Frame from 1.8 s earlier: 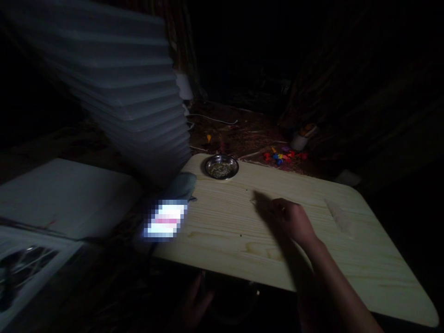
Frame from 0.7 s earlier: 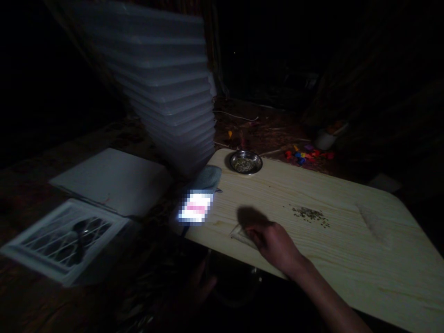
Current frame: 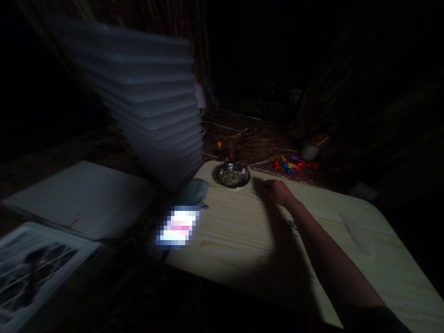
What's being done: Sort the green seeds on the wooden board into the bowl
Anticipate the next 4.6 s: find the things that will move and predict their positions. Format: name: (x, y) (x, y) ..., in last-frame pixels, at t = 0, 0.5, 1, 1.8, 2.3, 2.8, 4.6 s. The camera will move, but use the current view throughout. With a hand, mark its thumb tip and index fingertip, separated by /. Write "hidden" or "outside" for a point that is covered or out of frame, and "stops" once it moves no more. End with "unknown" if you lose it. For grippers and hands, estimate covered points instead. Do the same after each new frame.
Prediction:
thin wooden stick: (246, 218) (257, 201) (248, 229) (285, 241) (308, 248) (291, 284) (234, 261)
right hand: (265, 189)/(262, 192) (276, 205)/(269, 206) (264, 235)/(256, 238) (340, 240)/(332, 237) (327, 257)/(321, 259) (316, 293)/(306, 295) (246, 262)/(241, 268)

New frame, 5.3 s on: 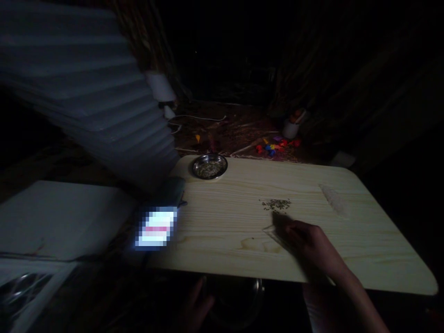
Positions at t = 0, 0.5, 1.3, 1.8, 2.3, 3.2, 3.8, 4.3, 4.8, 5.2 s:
thin wooden stick: (270, 228) (252, 236) (248, 242) (254, 237) (259, 232) (269, 222) (275, 215) (251, 247) (262, 213) (249, 217)
large steel bowl: (234, 299) (223, 297) (236, 298) (239, 297) (239, 299) (237, 303) (241, 298) (241, 302) (237, 300) (237, 300)
left hand: (205, 295)/(199, 283) (191, 302)/(192, 289) (204, 298)/(201, 281) (205, 299)/(206, 282) (210, 299)/(205, 279) (208, 297)/(203, 279) (212, 295)/(208, 277) (212, 298)/(206, 280) (206, 297)/(203, 281) (206, 297)/(204, 280)
right hand: (286, 232)/(281, 234) (275, 239)/(271, 242) (264, 244)/(260, 248) (299, 215)/(295, 215) (279, 235)/(274, 236) unknown

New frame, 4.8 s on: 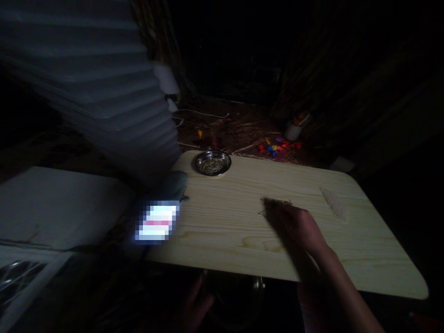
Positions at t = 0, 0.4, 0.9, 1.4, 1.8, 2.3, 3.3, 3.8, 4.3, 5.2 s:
thin wooden stick: (264, 212) (252, 215) (266, 216) (280, 216) (256, 230) (263, 227) (277, 221) (276, 222) (245, 257) (280, 215)
large steel bowl: (234, 297) (235, 297) (240, 298) (238, 298) (237, 297) (229, 295) (248, 297) (243, 299) (240, 301) (244, 302)
left hand: (204, 293)/(200, 277) (204, 292)/(202, 276) (207, 297)/(205, 279) (209, 295)/(205, 279) (206, 294)/(203, 278) (196, 293)/(196, 280) (219, 294)/(215, 277) (216, 292)/(211, 278) (214, 293)/(209, 275) (218, 293)/(207, 278)
right hand: (281, 213)/(276, 213) (266, 220)/(261, 220) (306, 215)/(301, 212) (298, 219)/(293, 221) (272, 236)/(265, 236) (288, 224)/(283, 226) (298, 229)/(291, 226) (295, 224)/(290, 227) (263, 253)/(257, 256) (300, 225)/(295, 223)

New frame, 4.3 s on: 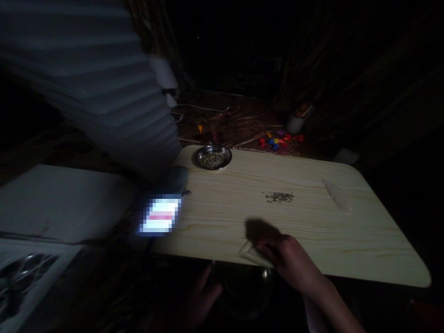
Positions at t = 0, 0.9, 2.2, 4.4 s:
thin wooden stick: (246, 248) (281, 207) (265, 238) (244, 227)
large steel bowl: (242, 290) (246, 290) (252, 289) (233, 287)
left hand: (217, 282)/(212, 266) (220, 282)/(210, 269) (228, 284)/(221, 267) (205, 284)/(200, 269)
right hand: (264, 245)/(258, 247) (301, 216)/(296, 215) (286, 236)/(280, 236) (262, 234)/(256, 233)

